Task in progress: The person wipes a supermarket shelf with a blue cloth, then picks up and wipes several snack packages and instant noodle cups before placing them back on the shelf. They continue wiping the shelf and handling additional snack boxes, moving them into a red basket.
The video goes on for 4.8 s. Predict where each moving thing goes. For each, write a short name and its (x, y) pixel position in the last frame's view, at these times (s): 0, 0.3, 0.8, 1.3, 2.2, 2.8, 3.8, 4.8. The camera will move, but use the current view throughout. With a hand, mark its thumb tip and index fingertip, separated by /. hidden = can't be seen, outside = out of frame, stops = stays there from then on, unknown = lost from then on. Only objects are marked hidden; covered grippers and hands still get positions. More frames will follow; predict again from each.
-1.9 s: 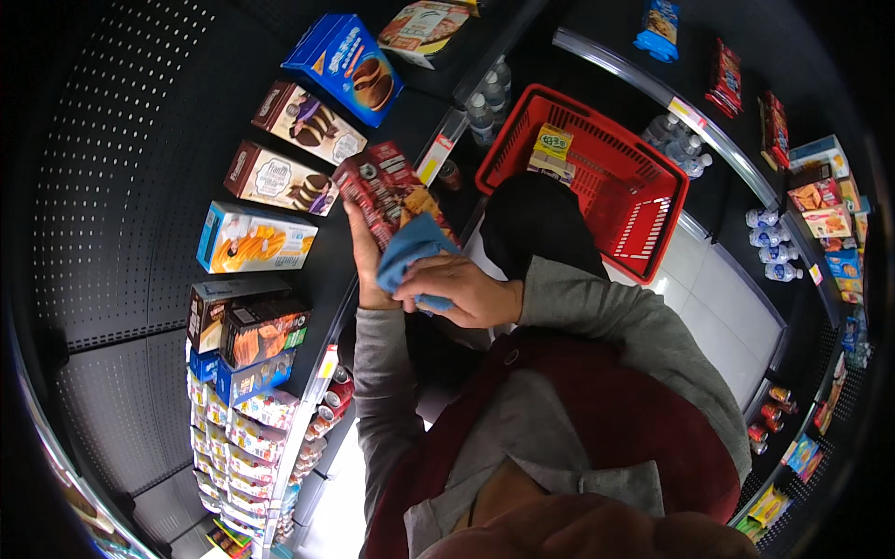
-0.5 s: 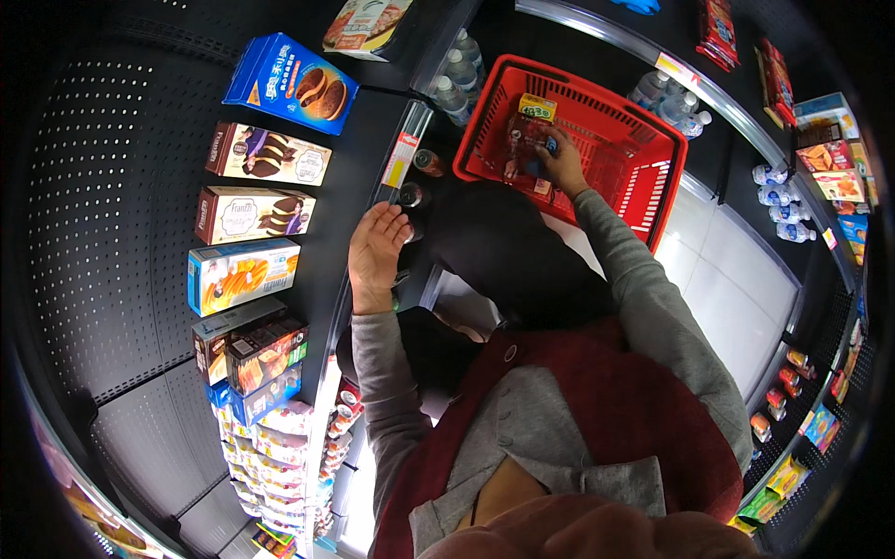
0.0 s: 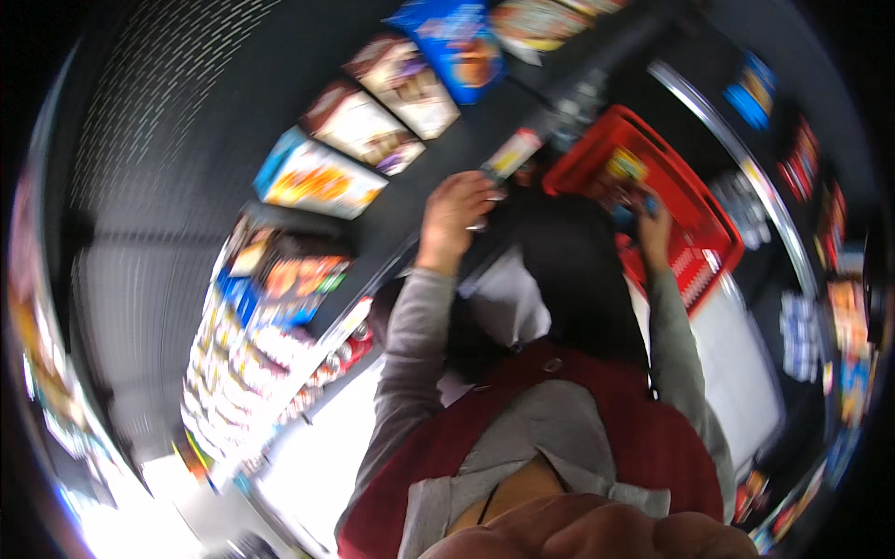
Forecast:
blue cleaning cloth: (649, 207) (588, 193) (561, 206) (564, 204) (525, 270) (548, 221) (467, 235) (515, 219)
brown cracker box with green label: (303, 273) (303, 273) (305, 258) (313, 268) (465, 211) (460, 192) (480, 190) (482, 197)
left hand: (466, 180)/(478, 174) (430, 205)/(426, 199) (297, 255)/(259, 247) (313, 285)/(271, 269) (394, 225)/(411, 157) (401, 181)/(447, 157) (431, 190)/(471, 177) (417, 185)/(450, 165)
right hand: (636, 198)/(636, 185) (591, 175)/(581, 154) (558, 199)/(542, 179) (559, 193)/(550, 171) (503, 217)/(478, 205) (574, 211)/(555, 184) (468, 289)/(452, 235) (517, 246)/(508, 196)

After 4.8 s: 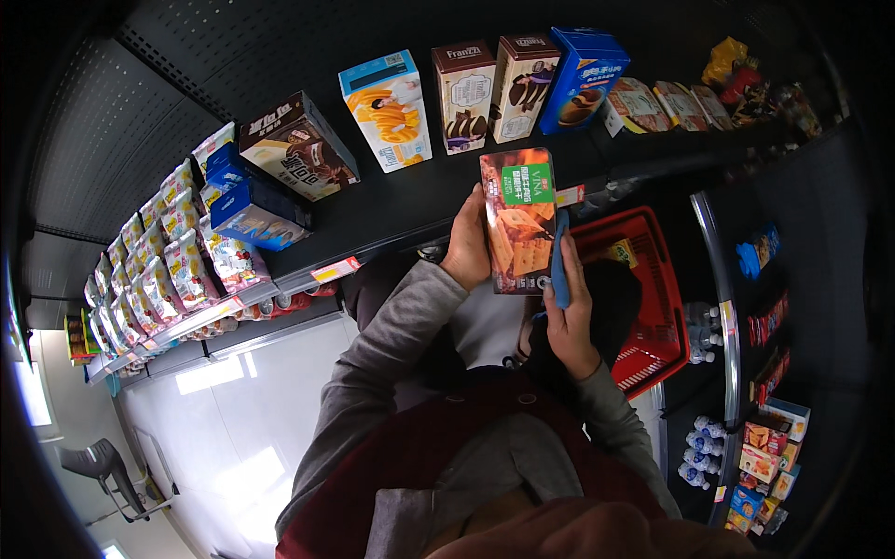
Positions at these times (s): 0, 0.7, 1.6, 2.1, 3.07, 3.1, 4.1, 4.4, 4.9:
blue cleaning cloth: (561, 260) (565, 206) (544, 295) (550, 325) (622, 355) (622, 355) hidden hidden hidden
brown cracker box with green label: (519, 221) (520, 235) (511, 209) (552, 259) (627, 330) (627, 334) hidden hidden hidden
slim blue Oreo box: (260, 214) (260, 214) (260, 214) (260, 214) (260, 214) (260, 214) (260, 214) (255, 202) (290, 188)
left hand: (478, 180)/(515, 180) (500, 195)/(537, 203) (468, 178)/(524, 184) (476, 196)/(499, 196) (516, 221)/(521, 221) (517, 222)/(522, 221) (350, 237)/(328, 222) (284, 198)/(204, 218) (324, 240)/(228, 216)
right hand: (549, 283)/(567, 237) (525, 255)/(532, 200) (548, 316)/(537, 289) (531, 290)/(543, 245) (631, 340)/(638, 346) (632, 340)/(641, 348) (651, 318)/(654, 313) (654, 309)/(656, 301) (698, 271)/(693, 251)

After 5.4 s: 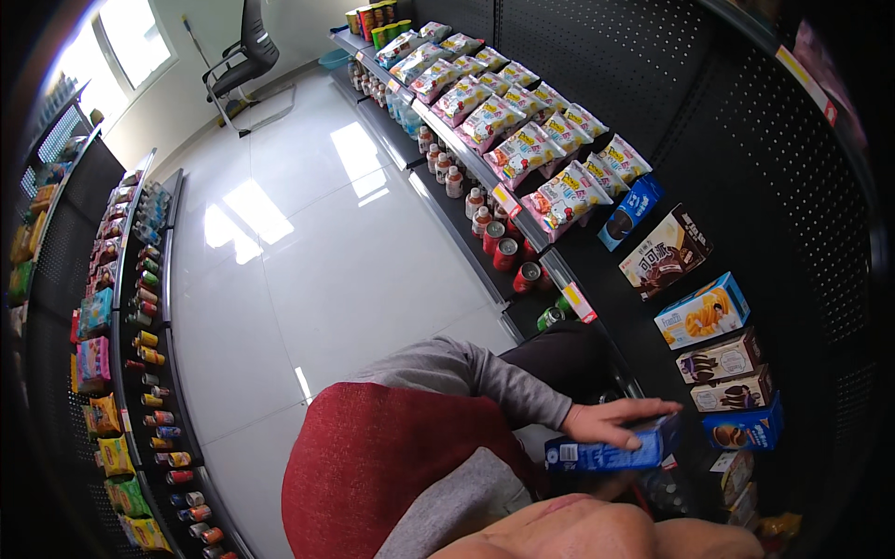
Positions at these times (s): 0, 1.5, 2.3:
blue cleaning cloth: hidden (633, 459) (657, 495)
slim blue Oreo box: (613, 447) (605, 441) (591, 427)
left hand: (631, 449)/(678, 406) (635, 409)/(641, 410) (626, 390)/(622, 428)
right hand: (618, 469)/(637, 437) (608, 466)/(613, 445) (645, 502)/(656, 496)

